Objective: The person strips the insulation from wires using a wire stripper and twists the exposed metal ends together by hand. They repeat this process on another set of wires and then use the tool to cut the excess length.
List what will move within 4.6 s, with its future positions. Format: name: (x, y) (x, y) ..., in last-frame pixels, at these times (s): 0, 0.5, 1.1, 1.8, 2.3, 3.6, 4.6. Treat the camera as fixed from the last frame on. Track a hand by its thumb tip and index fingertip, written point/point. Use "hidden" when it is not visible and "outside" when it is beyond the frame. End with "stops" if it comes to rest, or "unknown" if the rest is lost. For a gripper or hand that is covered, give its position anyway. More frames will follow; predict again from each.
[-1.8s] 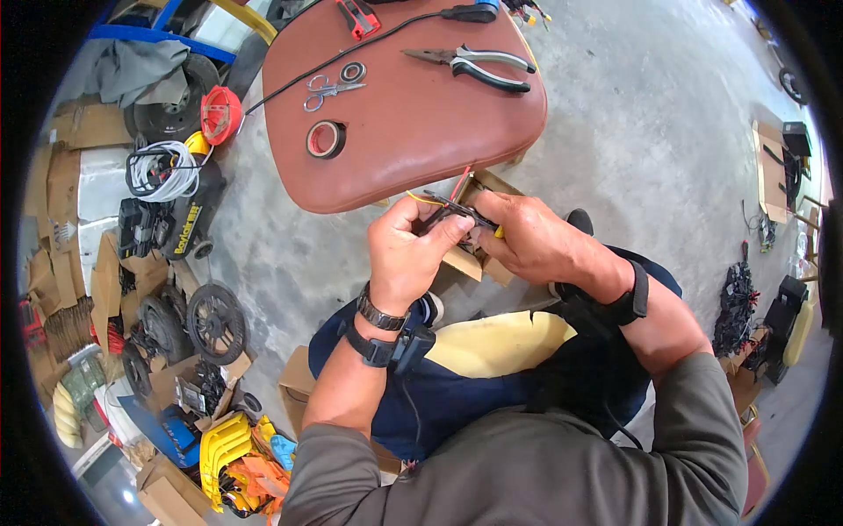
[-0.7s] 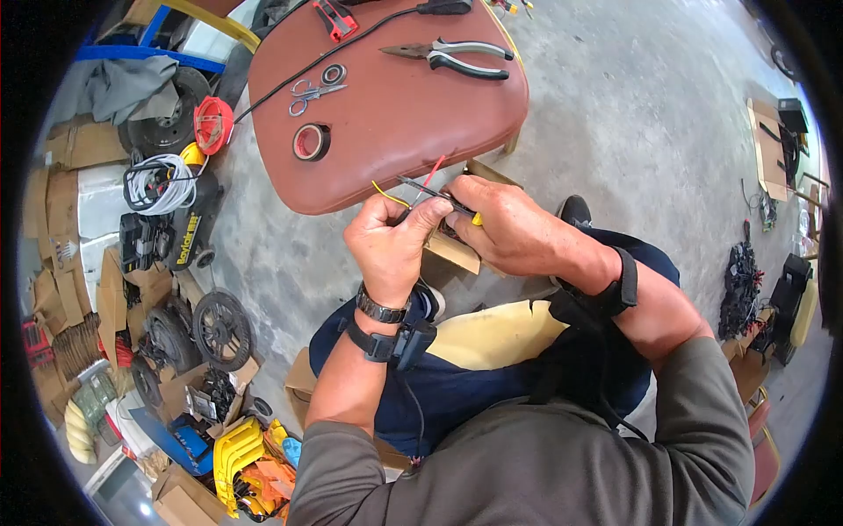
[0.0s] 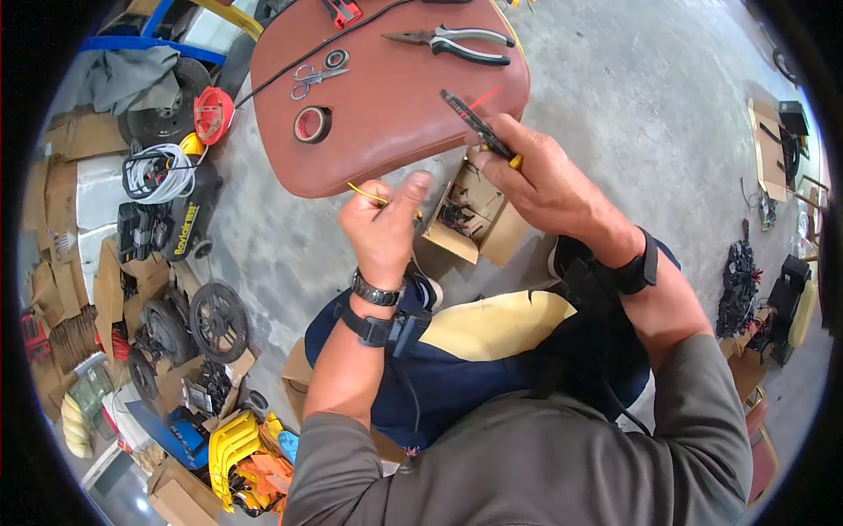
yellow-handled wire stripper: (493, 142) (478, 221) (515, 161) (512, 163) (497, 176) (451, 155) (437, 193)
black cable with colored wires: (393, 205) (410, 218) (419, 209) (421, 175) (399, 178) (401, 159) (413, 212)
left hand: (421, 177)/(398, 214) (442, 212)/(448, 207) (457, 207)/(448, 203) (425, 184)/(435, 167) (406, 184)/(402, 168) (404, 160)/(404, 154) (423, 212)/(418, 191)
right hand: (480, 165)/(490, 152) (491, 228)/(481, 212) (525, 172)/(514, 153) (517, 173)/(522, 165) (501, 188)/(508, 178) (448, 171)/(461, 168) (469, 183)/(438, 150)

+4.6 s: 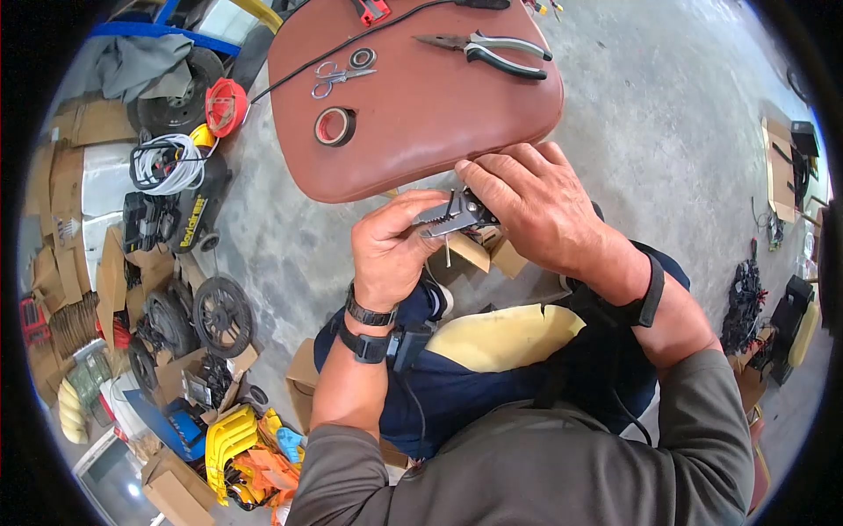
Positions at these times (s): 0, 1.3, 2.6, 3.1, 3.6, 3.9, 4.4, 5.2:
yellow-handled wire stripper: (468, 210) (470, 217) (467, 222) (470, 216) (475, 193) (467, 183) (466, 186) (451, 182)
black cable with colored wires: (441, 229) (445, 235) (442, 238) (443, 232) (439, 199) (421, 184) (415, 180) (405, 195)
left hand: (451, 230)/(447, 206) (456, 240)/(451, 218) (452, 246)/(444, 217) (450, 232)/(442, 206) (442, 202)/(436, 186) (419, 187)/(416, 175) (414, 184)/(420, 184) (398, 191)/(415, 184)
right hand: (500, 201)/(471, 165) (500, 211)/(473, 164) (498, 214)/(468, 169) (498, 211)/(486, 187) (504, 212)/(500, 191) (491, 200)/(471, 157) (492, 206)/(477, 170) (490, 190)/(469, 159)

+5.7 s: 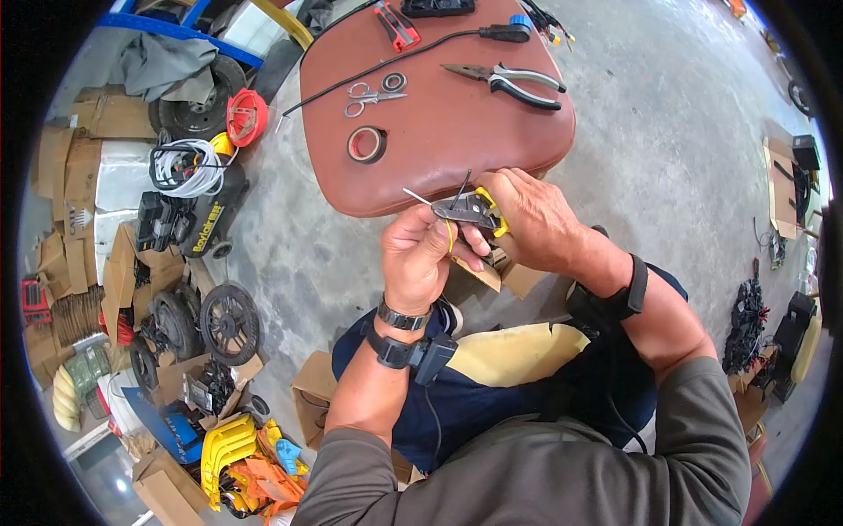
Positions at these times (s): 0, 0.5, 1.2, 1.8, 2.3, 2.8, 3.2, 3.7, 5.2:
yellow-handled wire stripper: (477, 209) (490, 218) (495, 216) (493, 208) (506, 207) (511, 216) (511, 218) (498, 216) (506, 213)
black cable with colored wires: (447, 226) (459, 242) (462, 247) (454, 239) (466, 253) (474, 262) (472, 263) (470, 234) (465, 211)
left hand: (439, 221)/(460, 215) (449, 234)/(469, 236) (452, 242)/(469, 230) (456, 226)/(466, 218) (454, 237)/(469, 220) (461, 245)/(484, 236) (462, 239)/(480, 247) (462, 227)/(471, 218) (479, 213)/(476, 207)
right hand: (499, 221)/(487, 187) (510, 222)/(503, 186) (519, 206)/(515, 188) (514, 216)/(516, 185) (532, 191)/(527, 179) (534, 188)/(532, 181) (533, 191)/(529, 186) (510, 236)/(516, 207) (499, 237)/(501, 223)

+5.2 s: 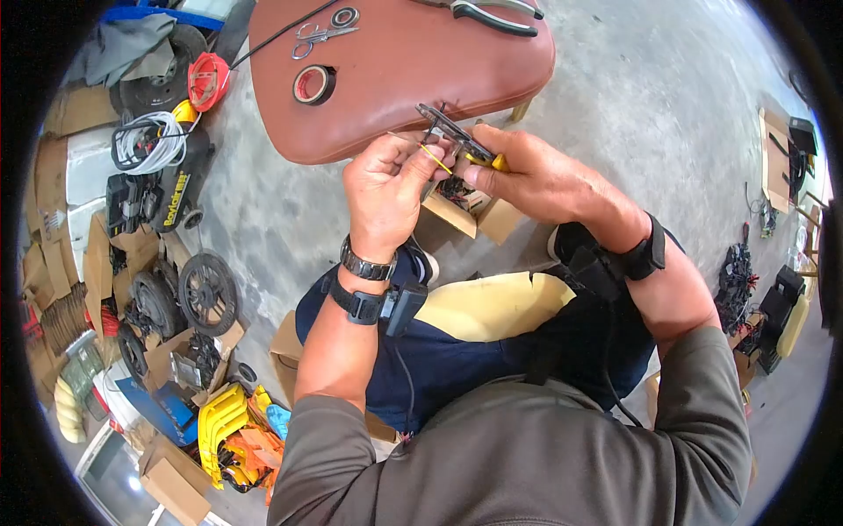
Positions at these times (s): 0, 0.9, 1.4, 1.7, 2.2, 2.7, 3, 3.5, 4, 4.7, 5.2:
yellow-handled wire stripper: (474, 149) (472, 165) (472, 164) (473, 165) (472, 163) (469, 163) (467, 162) (466, 165) (467, 169) (464, 168) (499, 142)
black cable with colored wires: (424, 147) (432, 154) (436, 155) (438, 156) (438, 155) (434, 153) (430, 151) (429, 153) (427, 156) (407, 177) (386, 176)
left hand: (441, 149)/(437, 143) (441, 156)/(434, 162) (441, 157)/(436, 163) (447, 161)/(437, 166) (445, 158)/(437, 162) (444, 155)/(436, 161) (438, 151)/(431, 159) (436, 153)/(428, 163) (442, 157)/(432, 165) (448, 160)/(426, 181) (410, 144)/(400, 177)
right hand: (466, 175)/(469, 160) (473, 191)/(473, 173) (469, 191)/(471, 178) (472, 193)/(474, 178) (475, 189)/(477, 178) (471, 186)/(471, 176) (467, 188)/(467, 175) (465, 191)/(470, 176) (460, 188)/(477, 171) (450, 191)/(468, 173) (487, 164)/(496, 152)

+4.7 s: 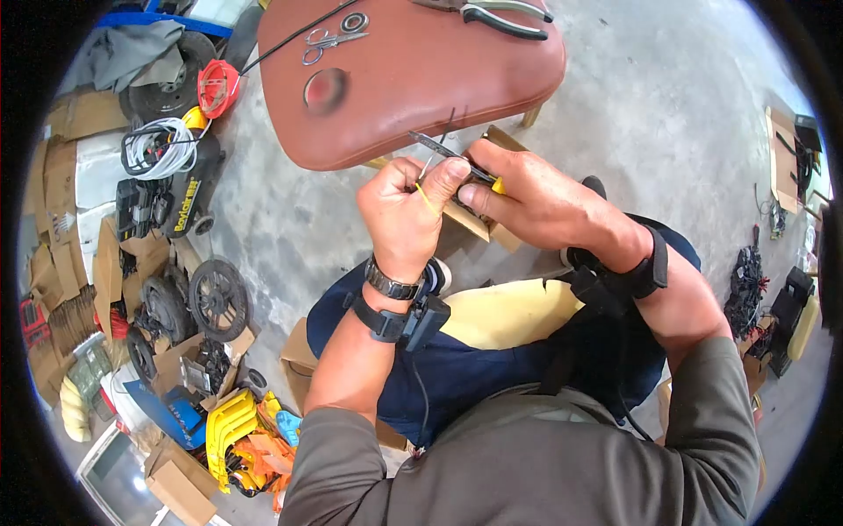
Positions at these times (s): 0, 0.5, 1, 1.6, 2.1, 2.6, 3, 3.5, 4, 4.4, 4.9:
yellow-handled wire stripper: (478, 174) (513, 146) (512, 206) (543, 172) (543, 117) (524, 92) (482, 81) (499, 60) (463, 97) (456, 135) (484, 153)
black cable with colored wires: (420, 183) (399, 181) (441, 199) (449, 196) (468, 178) (438, 132) (408, 129) (439, 86) (383, 50) (343, 86) (384, 136)
left hand: (461, 165)/(439, 187) (423, 150)/(413, 183) (483, 191)/(487, 191) (497, 197)/(482, 195) (481, 192)/(481, 169) (444, 144)/(440, 131) (417, 140)/(408, 126) (448, 97)/(448, 87) (385, 51)/(398, 46) (328, 84)/(356, 80) (376, 139)/(399, 135)
right hand: (464, 197)/(482, 179) (502, 169)/(510, 157) (524, 216)/(510, 200) (567, 174)/(540, 163) (530, 149)/(519, 127) (496, 111)/(477, 103) (476, 123)/(466, 104) (486, 98)/(470, 66) (443, 126)/(434, 107) (442, 170)/(432, 150) (475, 188)/(462, 166)

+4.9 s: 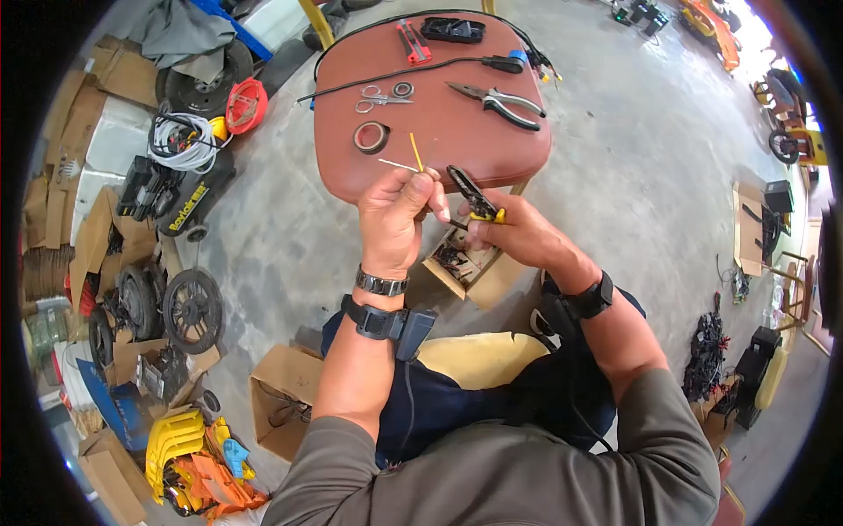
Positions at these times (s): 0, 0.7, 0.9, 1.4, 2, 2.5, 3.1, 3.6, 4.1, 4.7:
yellow-handled wire stripper: (482, 206) (498, 195) (495, 192) (492, 192) (494, 190) (495, 191) (496, 189) (495, 191) (493, 192) (500, 199)
black cable with colored wires: (425, 176) (454, 175) (458, 176) (452, 178) (455, 182) (456, 186) (457, 187) (459, 189) (461, 193) (466, 202)
left hand: (421, 176)/(434, 178) (455, 178)/(456, 177) (457, 176)/(458, 176) (450, 183)/(448, 178) (453, 185)/(449, 180) (456, 190)/(451, 186) (457, 192)/(453, 186) (460, 192)/(456, 187) (461, 199)/(457, 193) (471, 205)/(469, 193)
right hand: (473, 230)/(464, 215) (492, 219)/(476, 197) (493, 216)/(473, 195) (491, 209)/(467, 191) (489, 218)/(471, 194) (486, 219)/(475, 201) (487, 213)/(481, 204) (495, 212)/(485, 197) (491, 212)/(483, 196) (493, 214)/(491, 204)

